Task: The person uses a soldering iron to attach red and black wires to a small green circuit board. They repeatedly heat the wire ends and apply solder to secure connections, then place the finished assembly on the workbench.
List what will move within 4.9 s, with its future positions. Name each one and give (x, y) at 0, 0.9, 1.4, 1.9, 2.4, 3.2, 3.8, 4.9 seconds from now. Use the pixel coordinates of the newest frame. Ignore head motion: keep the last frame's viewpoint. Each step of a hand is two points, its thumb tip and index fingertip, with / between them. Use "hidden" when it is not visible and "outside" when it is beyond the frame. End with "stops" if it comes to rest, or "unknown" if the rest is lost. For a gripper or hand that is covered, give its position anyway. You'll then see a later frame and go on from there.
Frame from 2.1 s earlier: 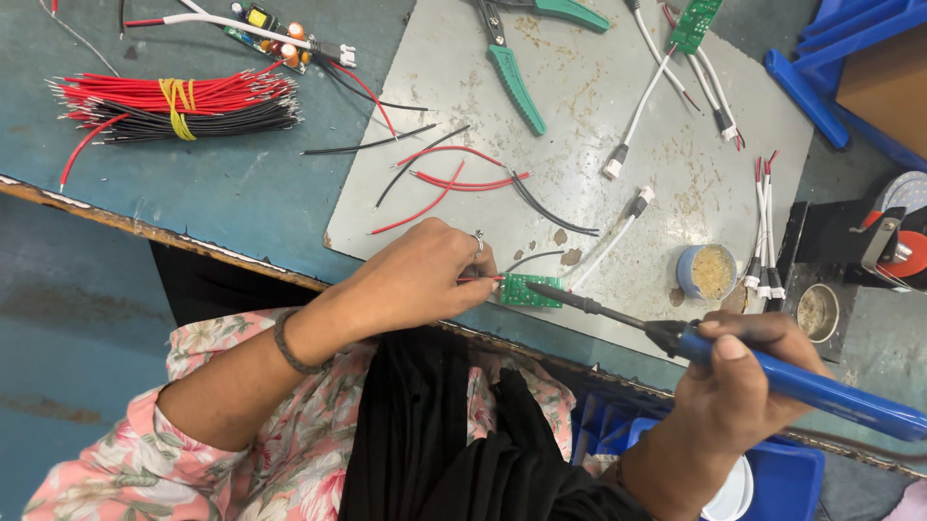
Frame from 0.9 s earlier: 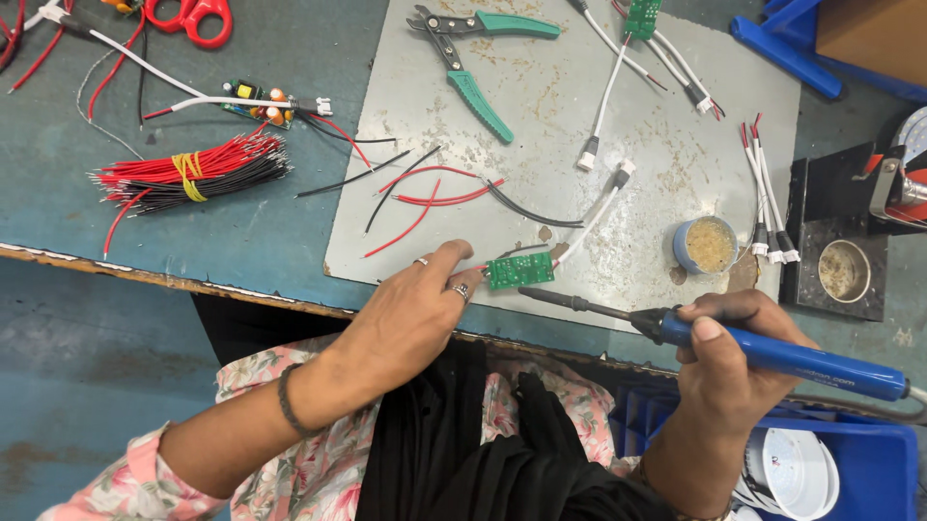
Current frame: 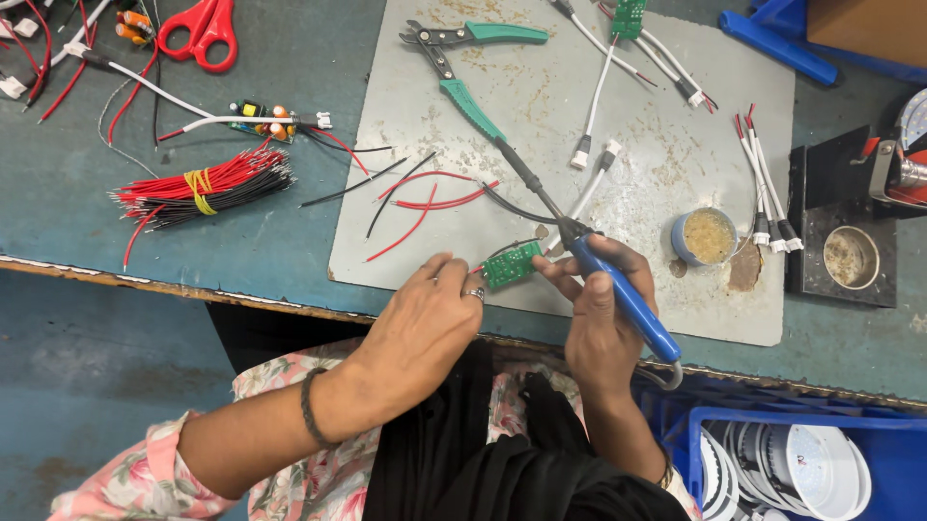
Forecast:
blue soldering iron: (587, 256) (588, 255) (586, 257) (609, 252) (682, 297) (655, 264) (655, 262) (689, 264)
left hand: (460, 317)/(462, 306) (463, 303)/(475, 291) (462, 292)/(460, 279) (487, 285)/(481, 282) (482, 291)/(477, 284) (477, 294)/(471, 289) (463, 292)/(469, 274) (411, 286)/(407, 277)
right hand: (601, 273)/(596, 240) (605, 280)/(600, 243) (602, 281)/(593, 245) (640, 284)/(630, 247) (711, 280)/(696, 284) (665, 242)/(659, 252) (670, 242)/(660, 253) (729, 257)/(703, 255)

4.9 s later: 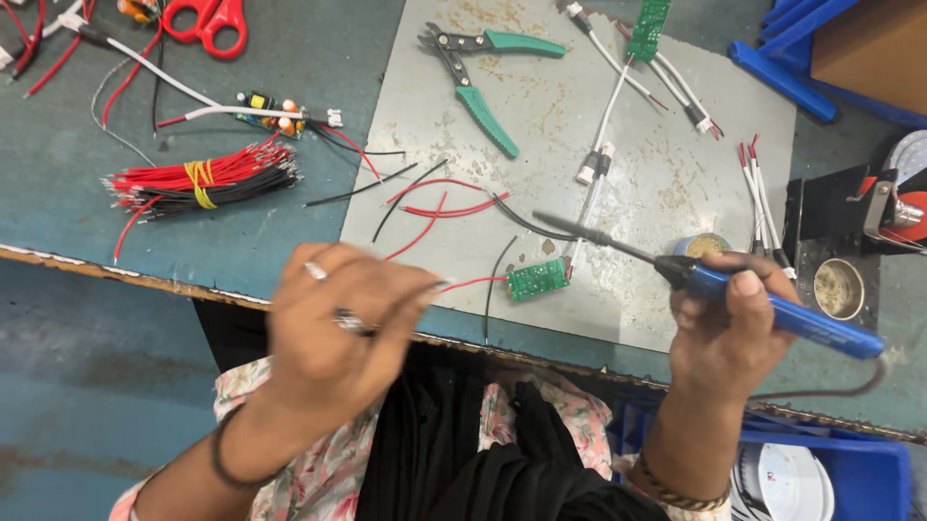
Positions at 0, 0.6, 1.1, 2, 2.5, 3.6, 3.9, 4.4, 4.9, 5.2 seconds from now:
blue soldering iron: (705, 282) (620, 294) (648, 273) (624, 283) (620, 271) (827, 345) (800, 334) (833, 346) (824, 345) (823, 345)
short black wire: (432, 288) (534, 327) (550, 318) (536, 322) (533, 315) (586, 253) (709, 258) hidden hidden hidden
left hand: (429, 295)/(426, 285) (534, 330)/(528, 339) (538, 334)/(550, 309) (534, 323)/(527, 332) (536, 312)/(531, 321) (577, 267)/(582, 252) (708, 268)/(703, 255) (726, 256)/(712, 243) stops
right hand: (748, 279)/(719, 275) (551, 346)/(619, 323) (573, 319)/(646, 290) (556, 338)/(623, 305) (560, 331)/(622, 290) (761, 333)/(835, 345) (721, 342)/(801, 350) (751, 351)/(838, 362) (744, 349)/(831, 360) (744, 350)/(830, 361)

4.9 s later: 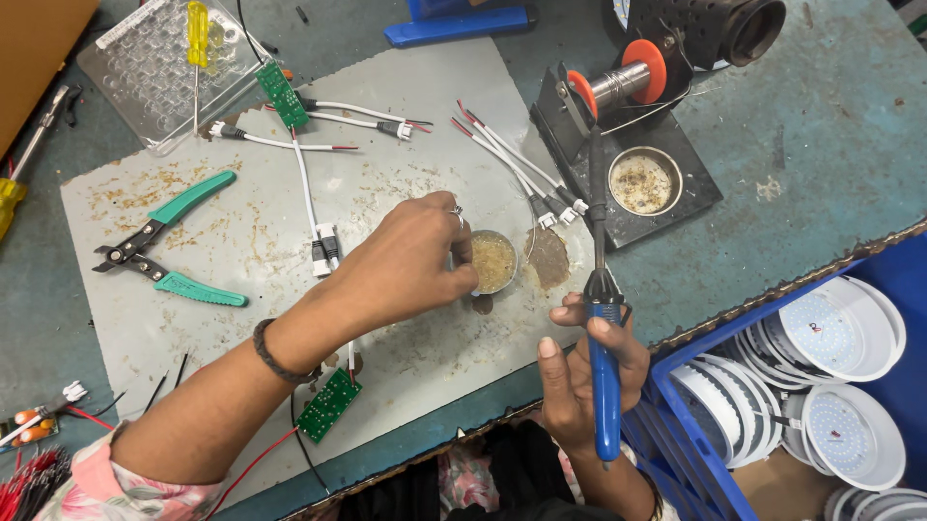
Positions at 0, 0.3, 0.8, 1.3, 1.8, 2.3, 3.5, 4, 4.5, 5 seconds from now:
blue soldering iron: (601, 297) (603, 296) (607, 298) (602, 290) (551, 316) (492, 396) (401, 443) (345, 466) (304, 484) (273, 499)
short black wire: hidden hidden hidden (411, 275) (265, 468) (239, 478) hidden hidden hidden hidden
left hand: (468, 275)/(457, 263) (467, 274)/(454, 261) (468, 274)/(458, 262) (422, 287)/(422, 276) (269, 481)/(260, 472) (242, 492)/(226, 490) (267, 490)/(255, 486) (270, 489)/(255, 486) (269, 491)/(256, 493) (271, 492)/(257, 496)
right hand: (545, 343)/(597, 323) (547, 342)/(600, 322) (551, 343)/(603, 322) (549, 333)/(601, 311) (543, 368)/(595, 311) (498, 398)/(523, 374) (384, 441)/(413, 404) (325, 469)/(354, 435) (270, 492)/(328, 450) (240, 504)/(293, 453)

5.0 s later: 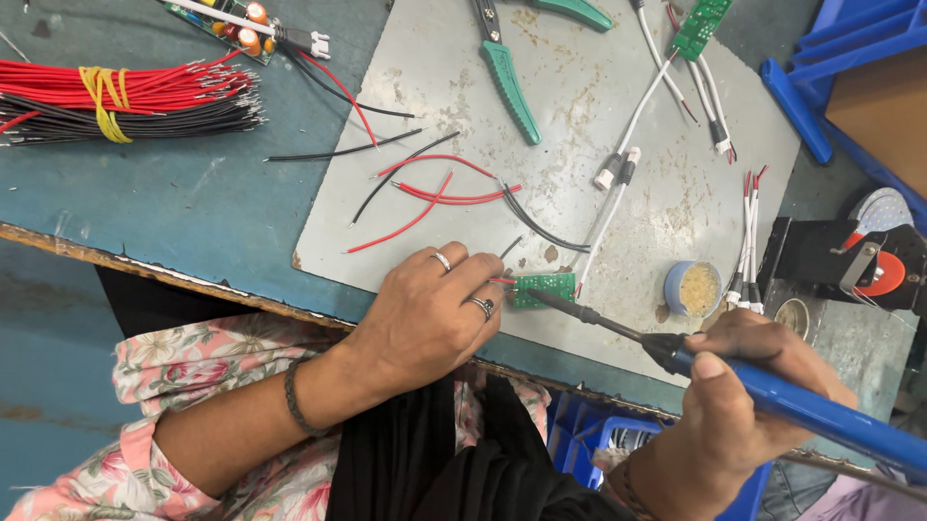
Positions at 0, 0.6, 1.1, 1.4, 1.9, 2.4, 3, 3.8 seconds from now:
blue soldering iron: (717, 369) (710, 367) (710, 369) (708, 365) (711, 366) (719, 370) (724, 357) (714, 348)
left hand: (491, 308)/(482, 302) (492, 306)/(483, 302) (489, 310)/(483, 304) (488, 311)/(484, 302) (488, 311)/(484, 302) (491, 306)/(483, 299) (494, 274)/(480, 273) (495, 273)/(483, 275)
right hand: (707, 357)/(726, 342) (687, 356)/(694, 347) (703, 354)/(715, 341) (699, 357)/(702, 348) (705, 355)/(705, 348) (713, 360)/(709, 346) (701, 341)/(695, 326) (692, 336)/(689, 321)

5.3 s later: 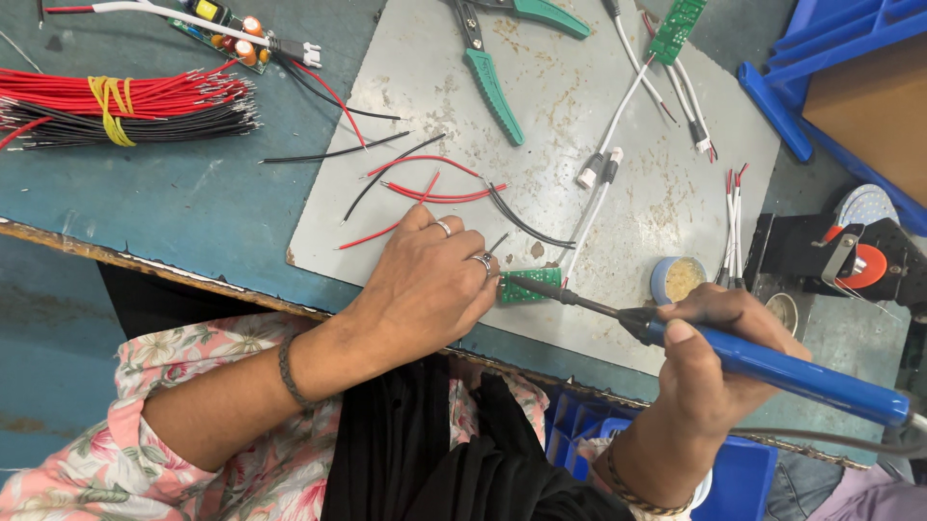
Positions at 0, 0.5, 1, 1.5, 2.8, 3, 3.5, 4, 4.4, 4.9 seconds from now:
blue soldering iron: (698, 342) (705, 344) (811, 410) (894, 442) (814, 429) (706, 368) (688, 351) (699, 351) (710, 350) (782, 370)
short black wire: hidden hidden hidden (526, 282) hidden hidden hidden hidden hidden (497, 286)
left hand: (495, 275)/(473, 283) (493, 280)/(484, 274) (504, 279)/(496, 272) (506, 272)/(506, 267) (505, 287)/(497, 280) (492, 286)/(489, 278) (490, 284)/(485, 277) stops
right hand: (681, 328)/(681, 316) (687, 332)/(687, 317) (836, 413)/(832, 404) outside/(912, 437) (846, 438)/(831, 425) (704, 359)/(702, 347) (683, 337)/(681, 329) (700, 338)/(695, 332) (715, 341)/(713, 336) (813, 380)/(816, 374)

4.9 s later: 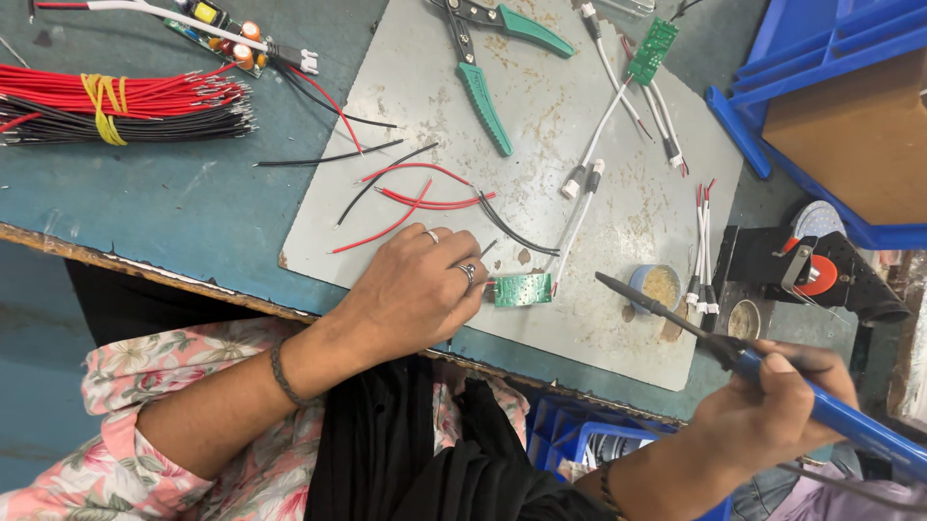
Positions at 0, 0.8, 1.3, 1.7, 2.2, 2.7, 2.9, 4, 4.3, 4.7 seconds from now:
blue soldering iron: (756, 368) (741, 352) (737, 397) (713, 387) (594, 282) (569, 259) (573, 260) (567, 261) (570, 265) (628, 304)
green circuit board with leads: (523, 289) (523, 289) (514, 261) (557, 257) (513, 275) (497, 284) stops
short black wire: (487, 292) (476, 297) (445, 279) (558, 339) (587, 319) (615, 299) (615, 296) (613, 296) (615, 300) (563, 294)
left hand: (479, 288)/(470, 282) (481, 239)/(492, 219) (613, 221)/(593, 214) (576, 179)/(562, 176) (451, 256)/(433, 254) (453, 303)/(443, 279) (477, 296)/(463, 278) (450, 286)/(479, 263) (445, 293)/(479, 266) (445, 294)/(472, 266)
right hand: (784, 376)/(787, 371) (750, 373)/(751, 339) (746, 416)/(745, 387) (711, 403)/(718, 374) (517, 311)/(585, 292) (518, 304)/(562, 274) (520, 302)/(567, 274) (515, 308)/(561, 278) (517, 308)/(565, 278) (584, 324)/(627, 305)

